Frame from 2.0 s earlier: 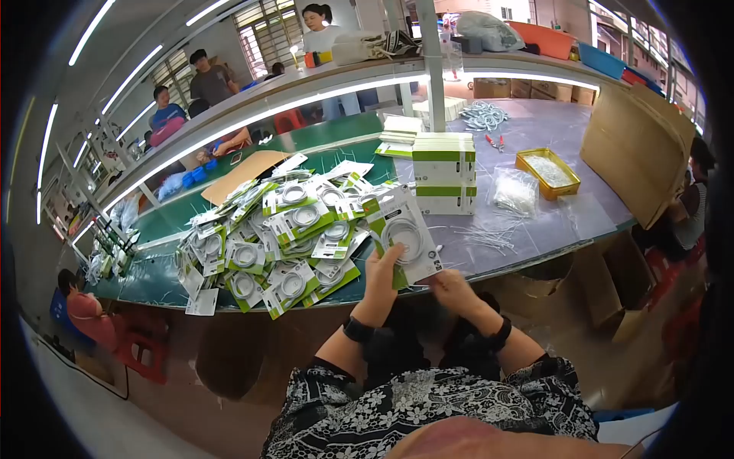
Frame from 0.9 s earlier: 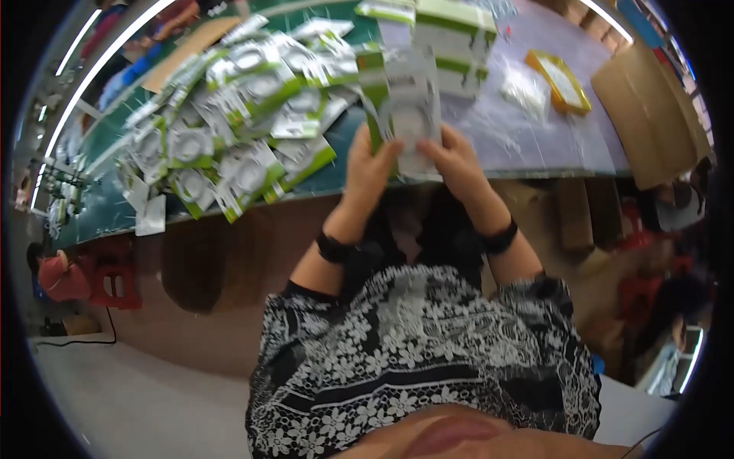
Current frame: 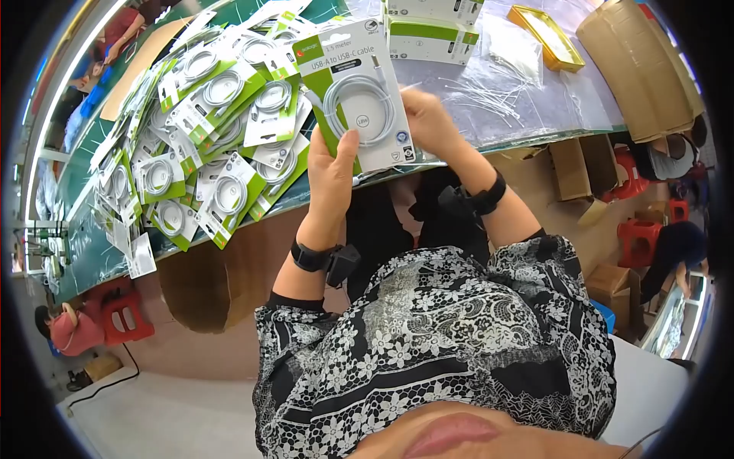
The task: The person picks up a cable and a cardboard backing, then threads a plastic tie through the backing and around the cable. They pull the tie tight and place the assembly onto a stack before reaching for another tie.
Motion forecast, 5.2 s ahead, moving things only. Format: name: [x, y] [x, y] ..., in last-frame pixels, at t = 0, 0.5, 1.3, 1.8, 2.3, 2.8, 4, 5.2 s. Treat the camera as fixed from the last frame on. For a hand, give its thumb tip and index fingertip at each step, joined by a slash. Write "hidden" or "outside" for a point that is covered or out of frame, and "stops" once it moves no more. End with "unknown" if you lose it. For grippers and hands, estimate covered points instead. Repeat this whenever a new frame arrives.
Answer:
green and white card with coiled cable attached: [354, 101] [374, 104] [400, 119] [419, 127] [416, 141] [411, 136] [446, 182] [438, 153]
left hand: [349, 128]/[347, 116] [374, 136]/[361, 125] [383, 137]/[375, 145] [405, 145]/[395, 147] [414, 163]/[399, 166] [392, 147]/[396, 147] [433, 181]/[416, 177] [429, 171]/[415, 174]
right hand: [387, 113]/[383, 105] [373, 97]/[369, 86] [425, 105]/[430, 98] [429, 127]/[429, 117] [424, 136]/[422, 124] [431, 179]/[426, 162] [457, 158]/[451, 151] [439, 150]/[436, 137]

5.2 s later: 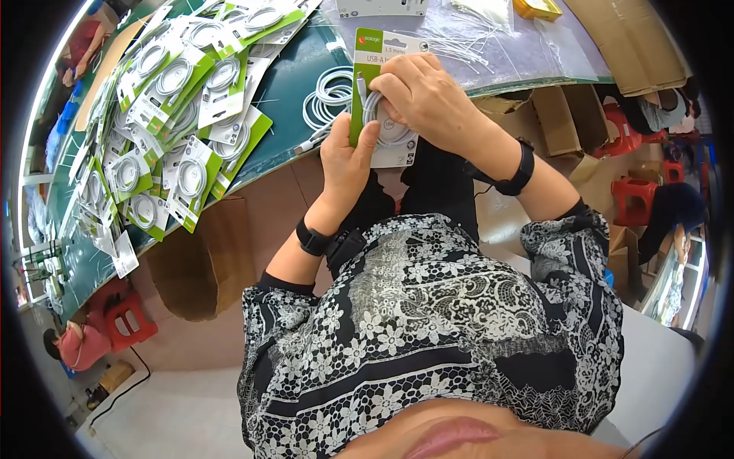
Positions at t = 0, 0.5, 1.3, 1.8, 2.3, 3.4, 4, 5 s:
green and white card with coiled cable attached: [387, 101] [393, 108] [388, 99] [373, 86] [391, 95] [430, 51] [397, 80] [230, 32]
left hand: [378, 123]/[362, 130] [375, 124]/[368, 127] [372, 120]/[371, 112] [358, 113]/[362, 96] [374, 116]/[373, 102] [420, 79]/[402, 82] [380, 92]/[361, 91] [318, 81]/[302, 85]
right hand: [388, 97]/[378, 81] [399, 87]/[389, 63] [416, 145]/[408, 129] [400, 101]/[401, 80] [418, 104]/[419, 77] [433, 59]/[437, 42] [446, 61]/[452, 14] [438, 158]/[431, 150]

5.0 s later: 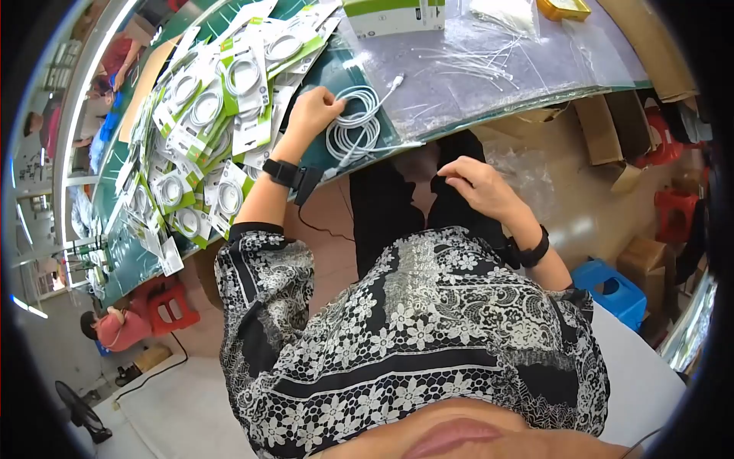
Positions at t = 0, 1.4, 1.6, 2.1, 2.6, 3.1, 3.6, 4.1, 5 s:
coiled white cable: [357, 107] [454, 49] [455, 52] [471, 86] [465, 111] [520, 81] [469, 41] [449, 50] [454, 76]
green and white cardboard backing: hidden hidden hidden hidden hidden outside [431, 14] [440, 43] [451, 80]
left hand: [344, 103]/[330, 108] [405, 60]/[436, 54] [391, 64]/[428, 54] [426, 71]/[452, 85] [468, 87]/[461, 101] [386, 7]/outside outside [440, 71]/[432, 56] [432, 91]/[443, 77]
right hand: [452, 180]/[445, 172] [493, 72]/[449, 74] [498, 77]/[453, 70] [500, 64]/[473, 84] [463, 102]/[466, 115] [532, 89]/[513, 83] [480, 49]/[458, 45] [461, 63]/[440, 61] [477, 103]/[464, 90]

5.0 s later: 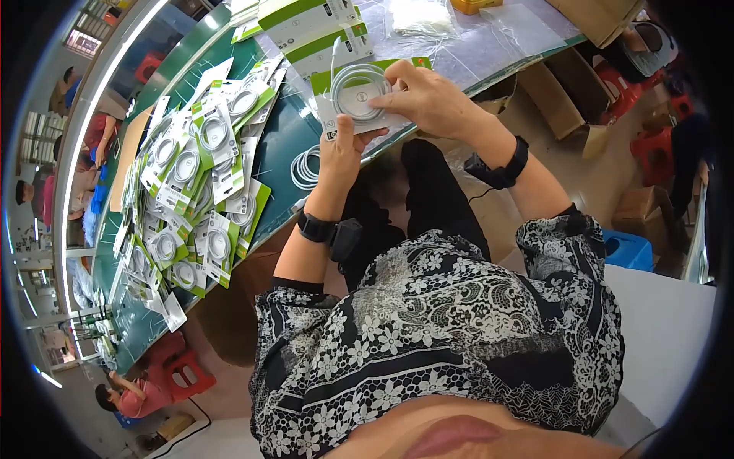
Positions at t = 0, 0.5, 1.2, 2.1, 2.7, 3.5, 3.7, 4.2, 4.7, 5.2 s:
coiled white cable: [360, 92] [366, 108] [367, 114] [338, 134] [336, 140] [334, 154] [310, 131] [305, 119] [306, 119] [288, 121]
green and white cardboard backing: [369, 96] [370, 108] [366, 116] [351, 135] [347, 140] [344, 152] [322, 130] [314, 120] stops
thin white plastic tie: hidden hidden hidden hidden [439, 56] [342, 41] [353, 51] [360, 75] [368, 105] [377, 141]
left hand: [348, 111]/[360, 95] [361, 117]/[365, 102] [364, 129]/[361, 113] [335, 149]/[331, 135] [332, 154]/[328, 141] [328, 172]/[326, 159] [307, 148]/[308, 139] [302, 132]/[306, 121] [307, 134]/[308, 122] [295, 136]/[295, 125]
right hand: [396, 109]/[377, 101] [396, 126]/[381, 113] [389, 133]/[383, 125] [446, 59]/[442, 51] [444, 63]/[438, 59] [350, 48]/[352, 43] [361, 44]/[360, 44] [341, 137]/[339, 123] [344, 132]/[345, 121] [376, 124]/[370, 117]

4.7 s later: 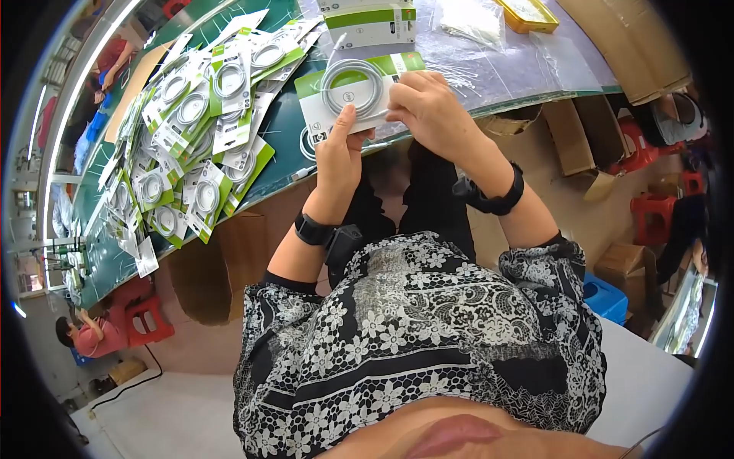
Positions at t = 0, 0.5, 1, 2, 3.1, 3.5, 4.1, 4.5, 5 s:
coiled white cable: [351, 90] [329, 86] [353, 78] [371, 85] [372, 89] [380, 99] [450, 133] [369, 68] [449, 152]
green and white cardboard backing: [360, 94] [356, 90] [380, 71] [406, 89] [391, 99] [380, 99] [429, 125] [358, 61] [430, 105]
thin white plastic tie: [424, 96] [426, 137] [395, 122] hidden [403, 145] [399, 141] [401, 109] [384, 105] [397, 84]
left hand: [347, 106]/[350, 93] [333, 103]/[335, 91] [337, 99]/[349, 95] [365, 111]/[386, 105] [373, 119]/[379, 104] [372, 124]/[375, 111] [407, 151]/[396, 124] [368, 95]/[356, 76] [409, 124]/[393, 98]
right hand: [389, 115]/[395, 104] [429, 119]/[427, 111] [417, 130]/[412, 124] [410, 128]/[412, 107] [410, 137]/[407, 134] [403, 139]/[403, 138] [416, 136]/[409, 126] [399, 114]/[403, 112] [411, 143]/[404, 109]

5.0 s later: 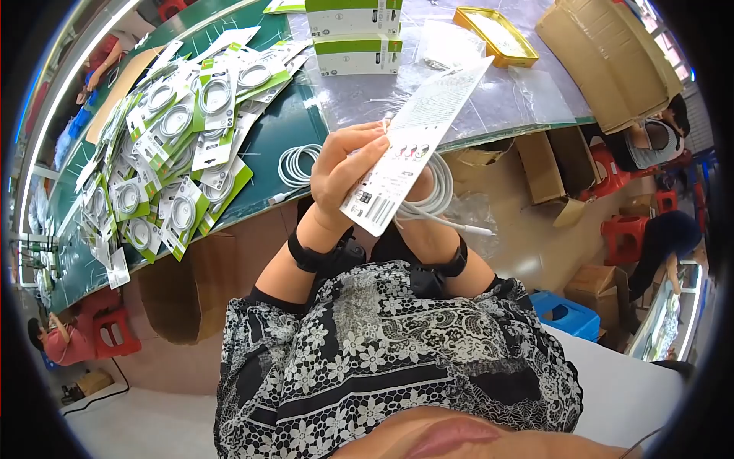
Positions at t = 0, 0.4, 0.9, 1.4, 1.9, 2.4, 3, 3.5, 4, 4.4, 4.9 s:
coiled white cable: [430, 187] [454, 243] [426, 205] [396, 167] [391, 124] [392, 132] [396, 137] [395, 138] [399, 135] [388, 128] [387, 129]
green and white cardboard backing: [416, 143] [434, 174] [448, 188] [384, 117] [380, 115] [376, 122] [374, 124] stops
thin white plastic tie: [387, 122] hidden hidden hidden [410, 155] [401, 164] [399, 160] [398, 158] hidden hidden hidden
left hand: [395, 160]/[385, 136] [396, 176]/[399, 161] [407, 182]/[413, 170] [379, 157]/[371, 137] [379, 147]/[369, 127] [380, 153]/[369, 131] [380, 150]/[368, 129] [382, 159]/[368, 136] [376, 157]/[371, 147] [372, 157]/[364, 142] [373, 161]/[365, 144]
right hand: [396, 177]/[391, 146] [382, 221]/[364, 199] [391, 201]/[377, 174] [414, 200]/[419, 178] [411, 145]/[417, 140] [408, 149]/[411, 143] [414, 158]/[410, 146] [412, 158]/[410, 148] [405, 157]/[402, 149] [393, 155]/[394, 148] [389, 154]/[391, 148]

